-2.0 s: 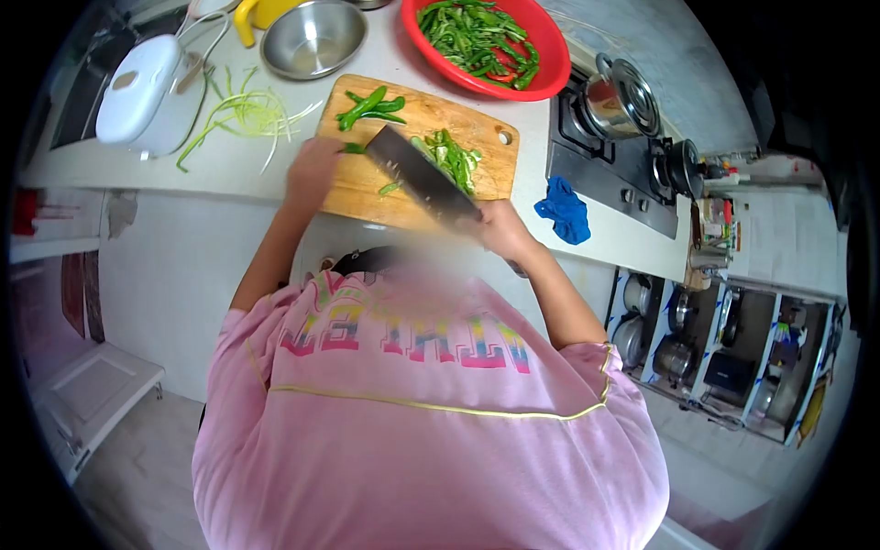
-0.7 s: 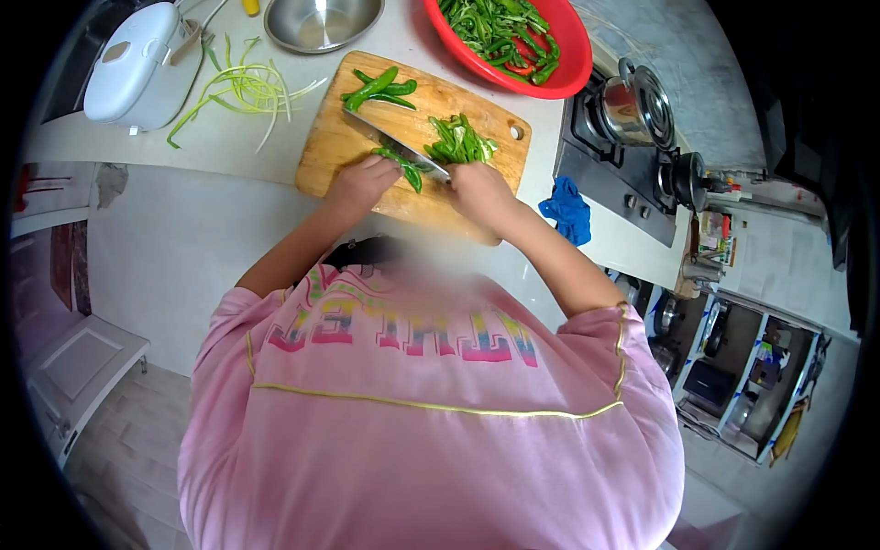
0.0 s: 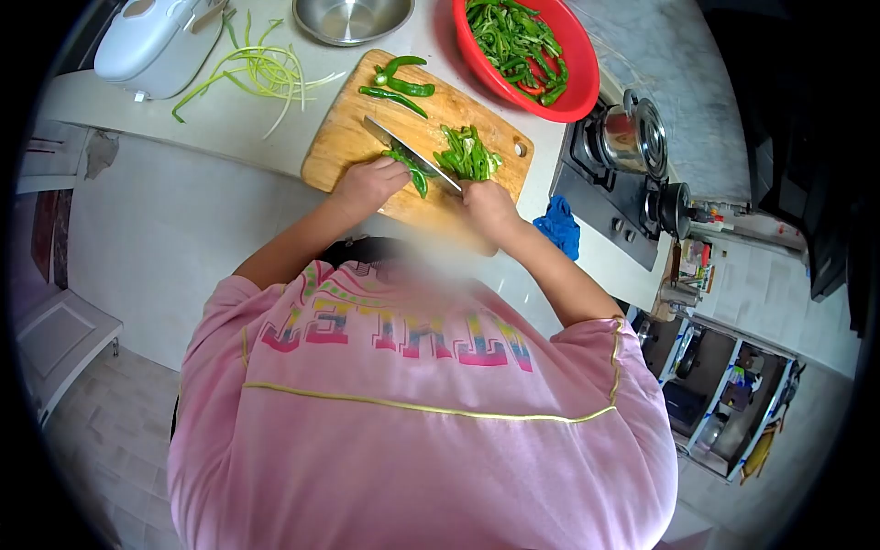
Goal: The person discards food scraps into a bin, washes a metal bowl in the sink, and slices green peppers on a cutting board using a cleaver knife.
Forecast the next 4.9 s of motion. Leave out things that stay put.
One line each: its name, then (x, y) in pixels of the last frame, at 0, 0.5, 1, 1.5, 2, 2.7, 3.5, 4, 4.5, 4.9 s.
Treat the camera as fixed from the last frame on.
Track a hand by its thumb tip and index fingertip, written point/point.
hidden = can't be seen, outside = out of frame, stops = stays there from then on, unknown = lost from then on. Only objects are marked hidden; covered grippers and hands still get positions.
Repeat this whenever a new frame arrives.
cleaver knife: (413, 154) (400, 153) (414, 156) (436, 135) (413, 161) (444, 137) (523, 180) (508, 169) (506, 168) (485, 169)
green pepper: (411, 169) (413, 171) (415, 179) (410, 170) (414, 182) (401, 195) hidden hidden hidden hidden
curved green pepper: (410, 88) (410, 88) (410, 88) (410, 88) (410, 88) (410, 88) (410, 88) (421, 76) (424, 95) (414, 168)
left hand: (395, 186)/(404, 178) (395, 185)/(406, 177) (396, 186)/(403, 180) (394, 185)/(405, 179) (381, 174)/(394, 161) (375, 180)/(385, 172) (438, 123)/(440, 113) (399, 73)/(398, 65) (412, 80)/(409, 73) (398, 162)/(399, 152)
right hand: (451, 200)/(465, 202) (451, 200)/(453, 199) (459, 207)/(470, 209) (452, 193)/(464, 192) (451, 212)/(465, 218) (452, 198)/(461, 198) (515, 236)/(513, 243) (503, 229)/(503, 232) (501, 227)/(501, 227) (487, 227)/(486, 233)

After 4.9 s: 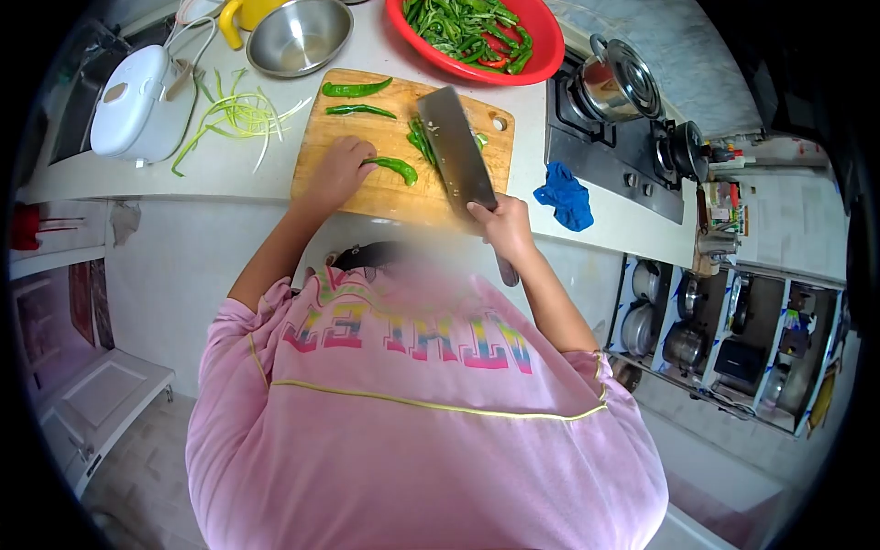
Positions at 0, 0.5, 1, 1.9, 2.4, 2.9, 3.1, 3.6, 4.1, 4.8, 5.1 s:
cleaver knife: (455, 148) (407, 151) (399, 129) (397, 151) (373, 141) (394, 155) (392, 155) (417, 122) (393, 158) (391, 162) (377, 162)
curved green pepper: (392, 166) (400, 171) (398, 166) (393, 171) (393, 171) (397, 180) (397, 176) (385, 164) (384, 185) (384, 177) (383, 177)
left hand: (372, 165)/(371, 155) (387, 181)/(399, 172) (387, 186)/(395, 177) (368, 181)/(376, 167) (370, 176)/(378, 165) (370, 181)/(375, 172) (369, 180)/(375, 168) (355, 163)/(358, 156) (354, 190)/(362, 183) stops
right hand: (470, 205)/(473, 212) (448, 197)/(458, 197) (434, 178)/(444, 180) (443, 193)/(455, 194) (418, 179)/(430, 179) (443, 198)/(452, 198) (442, 197)/(450, 196) (436, 180)/(446, 177) (431, 207)/(448, 208) (441, 195)/(458, 192) (424, 193)/(439, 192)

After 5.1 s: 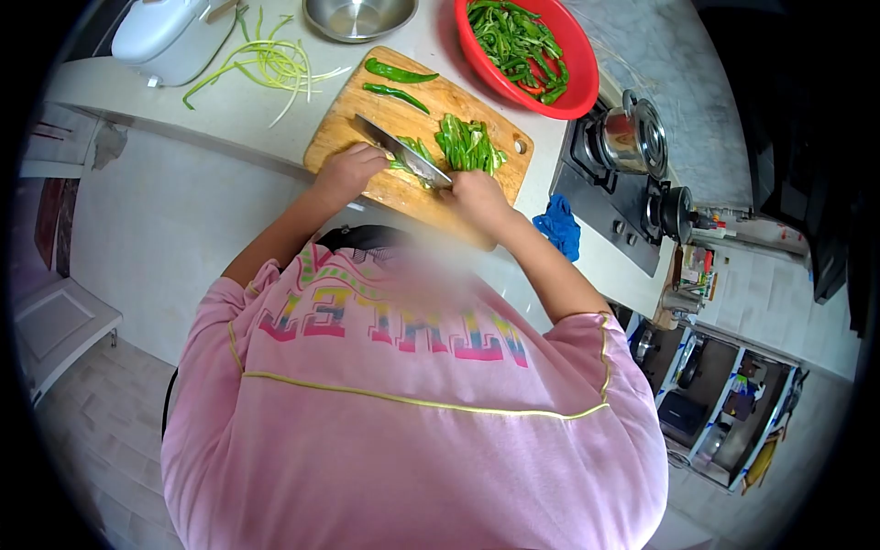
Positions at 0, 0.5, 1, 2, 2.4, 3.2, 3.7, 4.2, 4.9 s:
cleaver knife: (403, 151) (504, 127) (495, 145) (397, 139) (391, 133) (403, 115) (372, 122) (393, 135) (409, 119)
thin green pepper: (397, 94) (397, 94) (397, 94) (390, 157) (389, 153) (385, 150) (387, 154) (394, 164) (391, 151)
left hand: (374, 170)/(384, 165) (427, 151)/(440, 150) (363, 111)/(375, 102) (374, 164)/(384, 156) stops
right hand: (441, 194)/(454, 197) (508, 189)/(512, 189) (499, 207)/(501, 207) (432, 191)/(443, 194) (426, 185)/(439, 192) (423, 167)/(438, 173) (412, 176)/(422, 180) (428, 189)/(445, 194) (424, 177)/(441, 184)

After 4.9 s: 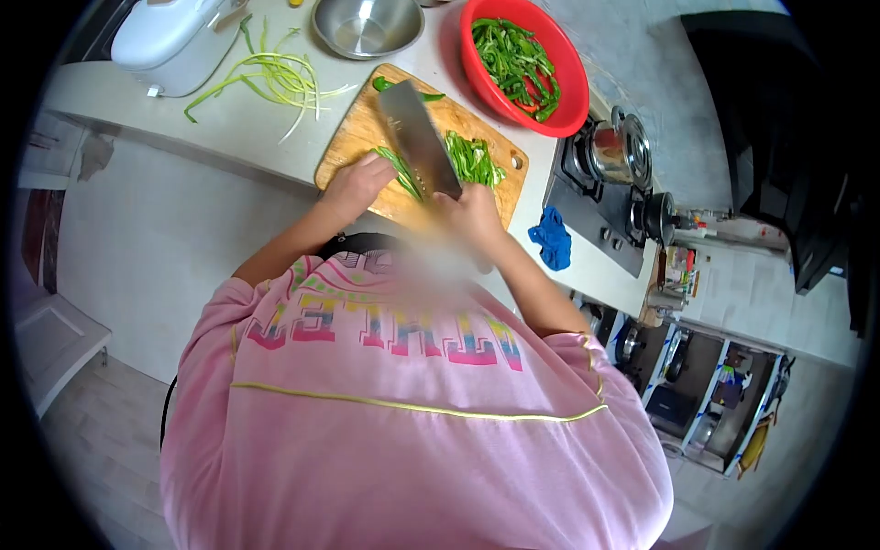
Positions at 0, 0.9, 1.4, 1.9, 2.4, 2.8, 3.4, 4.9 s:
cleaver knife: (419, 140) (399, 157) (473, 137) (522, 184) (519, 185) (434, 157) (419, 158) (437, 144)
thick green pepper: (390, 87) (390, 87) (390, 87) (390, 87) (401, 159) (410, 183) stops
left hand: (382, 181)/(393, 173) (378, 179)/(391, 171) (382, 179)/(391, 173) (446, 130)/(461, 123) (385, 157)/(401, 152) (387, 193)/(403, 184) stops
right hand: (435, 196)/(449, 202) (431, 205)/(447, 210) (470, 193)/(473, 201) (511, 238)/(508, 245) (506, 236)/(506, 244) (460, 213)/(469, 218) (454, 213)/(461, 214) (459, 204)/(473, 209)

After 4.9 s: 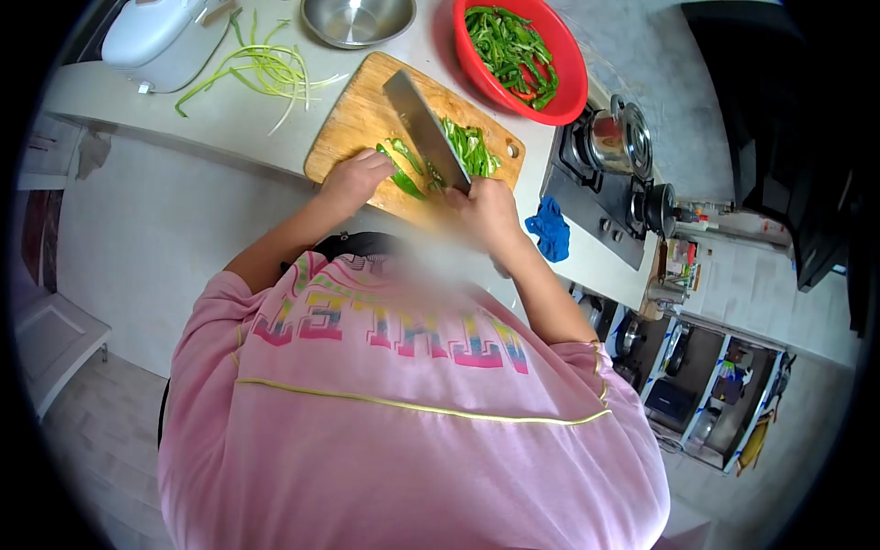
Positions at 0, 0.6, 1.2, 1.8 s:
cleaver knife: (428, 132) (414, 161) (429, 124) (403, 155)
right hand: (451, 193)/(465, 198) (440, 213)/(447, 204) (443, 187)/(459, 190) (444, 207)/(452, 210)

